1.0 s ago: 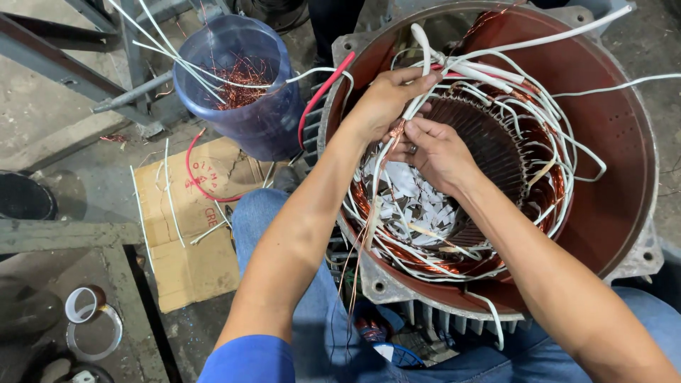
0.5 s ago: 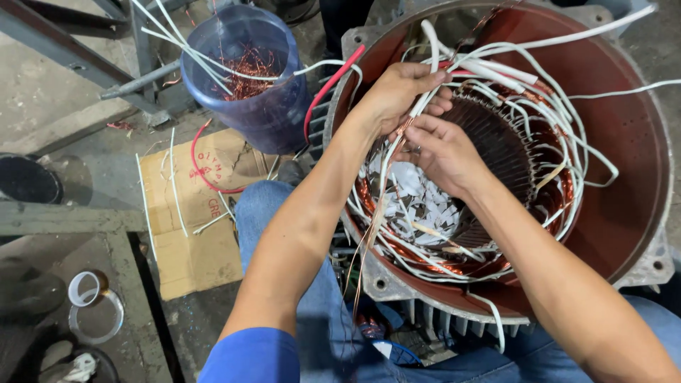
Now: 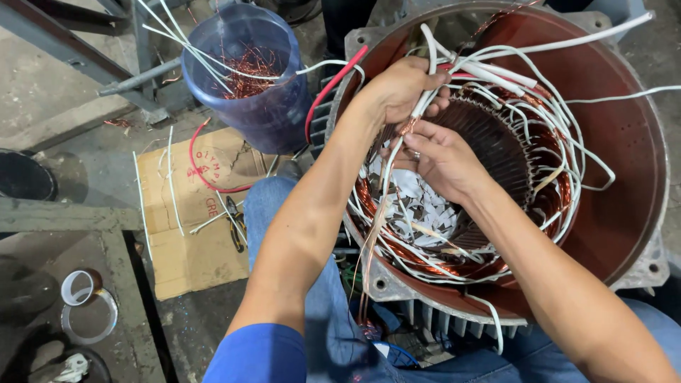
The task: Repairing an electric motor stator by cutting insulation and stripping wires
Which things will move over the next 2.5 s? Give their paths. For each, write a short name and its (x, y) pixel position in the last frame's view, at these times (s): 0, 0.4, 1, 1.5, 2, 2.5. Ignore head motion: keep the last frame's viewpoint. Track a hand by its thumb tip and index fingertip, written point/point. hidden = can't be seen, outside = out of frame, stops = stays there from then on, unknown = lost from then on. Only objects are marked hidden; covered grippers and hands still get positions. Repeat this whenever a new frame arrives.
bundle of white-sleeved copper lead wires: (408, 127) (416, 128) (417, 126) (419, 128) stops
left hand: (446, 78)/(447, 79) (451, 74)/(456, 74) (450, 67)/(455, 69) (453, 69)/(457, 69) (457, 75)/(457, 75) (456, 64)/(459, 66)
right hand: (405, 138)/(397, 133) (398, 146)/(395, 135) (398, 148)/(392, 138) (406, 143)/(410, 136) (430, 124)/(415, 129) (425, 128)/(420, 134)

